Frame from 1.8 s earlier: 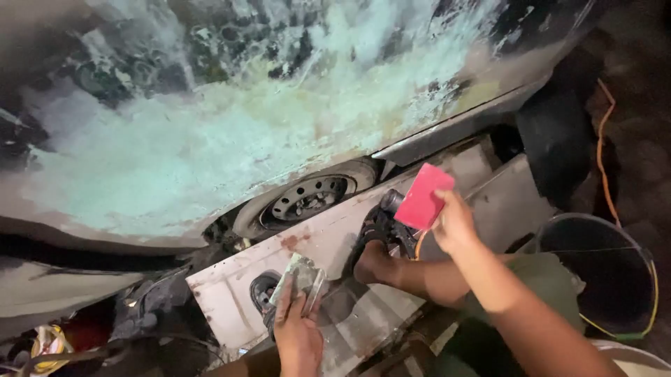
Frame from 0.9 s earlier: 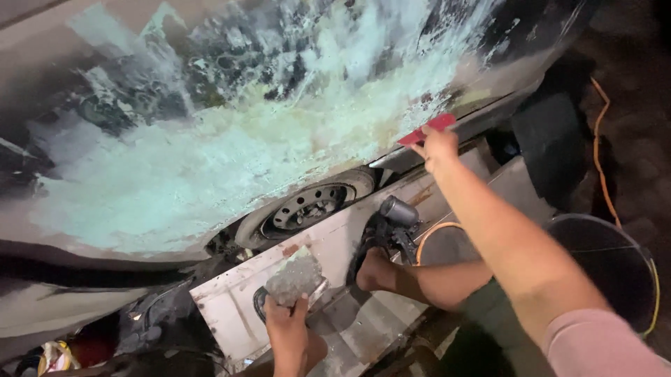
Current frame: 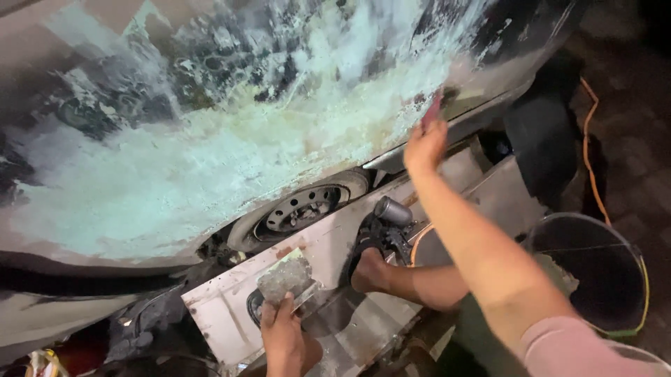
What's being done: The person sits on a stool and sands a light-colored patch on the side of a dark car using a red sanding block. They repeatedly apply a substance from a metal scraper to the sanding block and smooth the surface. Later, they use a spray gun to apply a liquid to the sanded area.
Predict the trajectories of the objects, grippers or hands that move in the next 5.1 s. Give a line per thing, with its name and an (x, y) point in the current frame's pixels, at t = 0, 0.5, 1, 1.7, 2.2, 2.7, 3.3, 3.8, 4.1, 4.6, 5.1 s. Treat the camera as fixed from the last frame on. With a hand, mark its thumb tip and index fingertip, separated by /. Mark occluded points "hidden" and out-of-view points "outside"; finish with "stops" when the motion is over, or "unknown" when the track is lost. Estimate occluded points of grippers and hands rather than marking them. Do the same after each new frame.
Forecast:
red plastic spreader: (432, 110) (372, 170) (459, 119) (377, 160) (400, 174) (373, 151) (330, 194) (309, 196) (311, 182) (330, 166) (317, 192)
metal scraper: (286, 280) (285, 277) (284, 281) (282, 275) (281, 277) (283, 277) (251, 278) (242, 282) (243, 286) (251, 290) (258, 288)
left hand: (288, 294)/(281, 292) (286, 291)/(278, 282) (286, 297)/(276, 290) (287, 290)/(268, 294) (285, 293)/(276, 301) (283, 292)/(271, 296) (254, 295)/(245, 292) (245, 300)/(233, 305) (246, 303)/(239, 297) (258, 306)/(258, 307) (258, 308)/(249, 317)
right hand: (418, 127)/(431, 119) (367, 177)/(369, 164) (455, 120)/(459, 127) (376, 169)/(375, 156) (397, 174)/(397, 175) (369, 156)/(370, 154) (331, 192)/(327, 195) (312, 201)/(310, 200) (310, 182)/(311, 180) (334, 173)/(333, 180) (313, 199)/(332, 207)

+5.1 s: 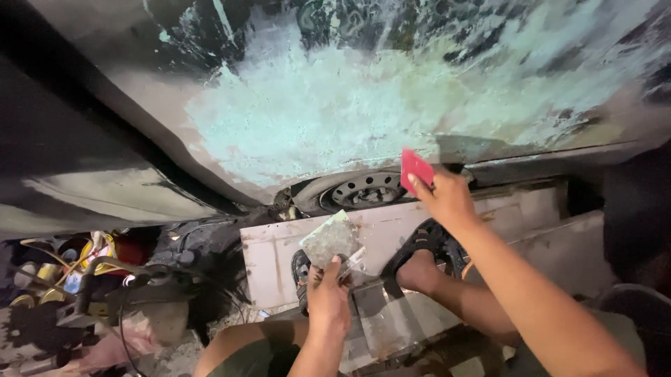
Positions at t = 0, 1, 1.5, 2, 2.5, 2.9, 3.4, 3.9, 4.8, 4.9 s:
red plastic spreader: (416, 173) (443, 173) (430, 159) (408, 226) (449, 251) (445, 284) (464, 265) (454, 283) (464, 281) (461, 280)
metal scraper: (332, 242) (338, 243) (336, 243) (339, 237) (386, 250) (374, 258) (392, 263) (394, 268) (407, 302) (406, 302)
left hand: (334, 258)/(312, 266) (340, 260)/(316, 267) (339, 258)/(332, 250) (333, 265)/(327, 257) (373, 260)/(371, 254) (363, 258)/(355, 244) (377, 277)/(355, 267) (381, 280)/(365, 270) (404, 295)/(377, 280) (403, 303)/(378, 286)
right hand: (411, 178)/(424, 192) (445, 171)/(458, 165) (431, 158)/(437, 155) (403, 232)/(399, 226) (459, 256)/(463, 227) (448, 284)/(451, 255) (462, 275)/(469, 239) (459, 286)/(457, 251) (459, 283)/(463, 250) (455, 282)/(460, 248)

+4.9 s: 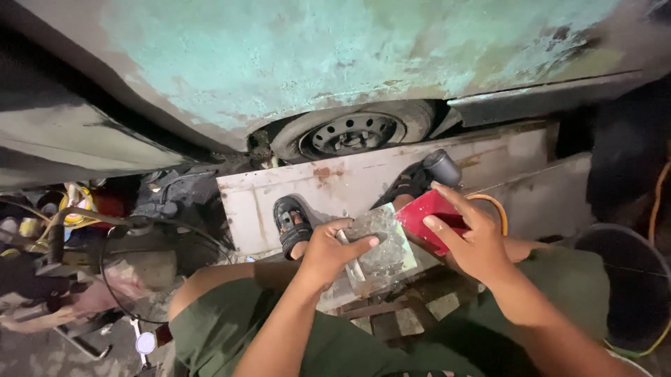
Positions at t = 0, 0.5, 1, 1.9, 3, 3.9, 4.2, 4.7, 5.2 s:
red plastic spreader: (431, 220) (429, 222) (421, 216) (424, 243) (416, 226) (410, 252) (408, 251) (414, 249) (416, 249)
metal scraper: (377, 244) (369, 229) (372, 244) (372, 237) (369, 232) (366, 218) (370, 221) (375, 228) (377, 229)
left hand: (373, 245)/(351, 230) (358, 221)/(347, 249) (366, 229)/(354, 251) (361, 227)/(363, 239) (355, 214)/(346, 219) (355, 226)/(348, 246) (364, 232)/(366, 241) (372, 239)/(370, 248) (375, 241)/(372, 249)
right hand: (425, 222)/(432, 188) (420, 222)/(435, 189) (423, 219)/(422, 194) (421, 245)/(421, 217) (423, 236)/(408, 230) (416, 245)/(417, 233) (415, 243)/(415, 232) (418, 238)/(416, 224) (420, 238)/(415, 225)

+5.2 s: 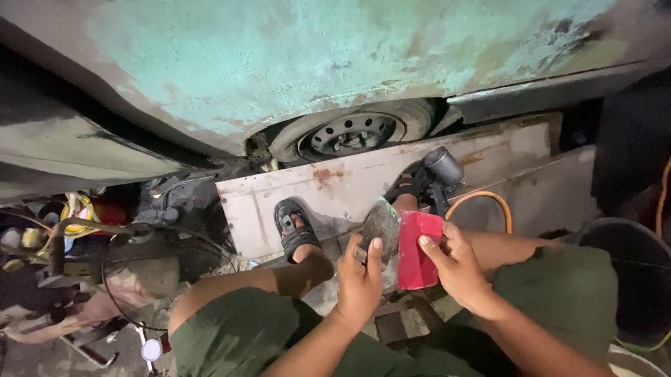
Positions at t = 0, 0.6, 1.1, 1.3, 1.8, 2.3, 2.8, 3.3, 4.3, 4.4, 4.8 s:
red plastic spreader: (419, 250) (422, 250) (425, 255) (442, 252) (436, 237) (455, 249) (434, 232) (451, 182) (399, 91) stops
metal scraper: (380, 230) (383, 234) (394, 238) (387, 239) (386, 247) (370, 226) (399, 244) (373, 226) (335, 198) stops
left hand: (378, 244)/(375, 251) (383, 245)/(382, 254) (395, 251)/(388, 242) (384, 240)/(377, 238) (369, 232)/(366, 224) (363, 235)/(355, 253) (403, 263)/(393, 251) (366, 235)/(355, 223) (326, 199)/(312, 196) stops
right hand: (423, 239)/(418, 225) (423, 237)/(421, 219) (427, 241)/(418, 228) (438, 243)/(437, 224) (447, 243)/(431, 236) (464, 238)/(458, 225) (442, 224)/(435, 209) (464, 178)/(460, 182) (413, 90)/(412, 90) (414, 95)/(421, 93) (413, 83)/(414, 90)

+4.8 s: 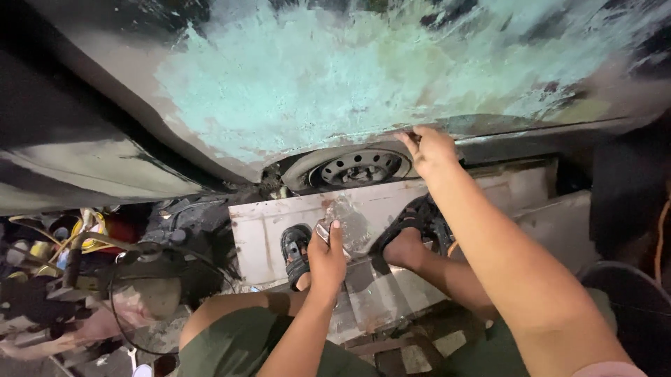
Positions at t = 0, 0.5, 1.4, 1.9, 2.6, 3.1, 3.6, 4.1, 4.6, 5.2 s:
red plastic spreader: (411, 136) (415, 140) (404, 145) (404, 141) (398, 120) (432, 212) (427, 245) (443, 265) (416, 260) (428, 247)
metal scraper: (344, 225) (347, 226) (349, 225) (347, 227) (343, 224) (344, 230) (382, 252) (369, 243) (381, 250) (393, 261)
left hand: (334, 228)/(322, 224) (340, 228)/(329, 223) (345, 227)/(336, 224) (341, 229)/(333, 223) (331, 227)/(315, 224) (336, 229)/(323, 225) (366, 247)/(369, 246) (356, 248)/(358, 258) (370, 258)/(371, 267) (401, 274)/(391, 267)
right hand: (420, 129)/(420, 134) (421, 136)/(423, 133) (412, 146)/(413, 146) (415, 142)/(418, 144) (413, 121)/(416, 126) (443, 213)/(448, 214) (435, 247)/(425, 238) (447, 261)/(450, 251) (415, 255)/(418, 248) (423, 242)/(426, 231)

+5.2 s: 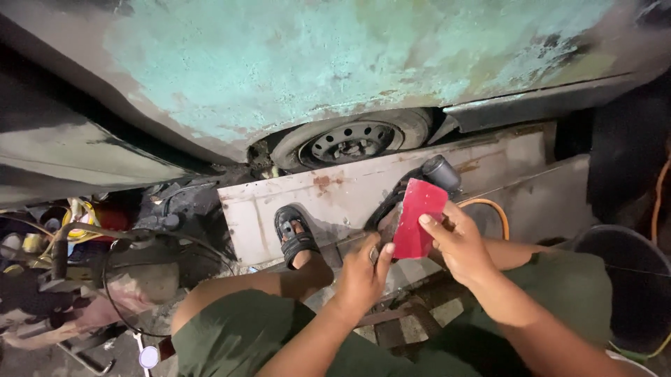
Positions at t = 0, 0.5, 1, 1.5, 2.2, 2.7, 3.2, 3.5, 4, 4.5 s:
red plastic spreader: (419, 219) (427, 222) (439, 236) (427, 219) (421, 229) (440, 228) (451, 197) (415, 242) (442, 246) (429, 252)
metal scraper: (386, 235) (381, 243) (362, 233) (388, 237) (395, 265) (371, 231) (391, 247) (375, 245) (273, 157) (222, 122)
left hand: (394, 247)/(384, 240) (362, 234)/(368, 234) (339, 230)/(347, 218) (388, 257)/(378, 243) (379, 243)/(382, 246) (365, 241)/(359, 250) (384, 257)/(379, 258) (362, 236)/(370, 231) (253, 160)/(259, 169) (211, 124)/(201, 126)
right hand: (414, 214)/(418, 202) (432, 226)/(426, 215) (451, 243)/(437, 230) (435, 218)/(432, 207) (436, 240)/(427, 228) (447, 229)/(446, 222) (457, 207)/(453, 200) (437, 250)/(415, 239) (445, 255)/(441, 241) (432, 252)/(433, 250)

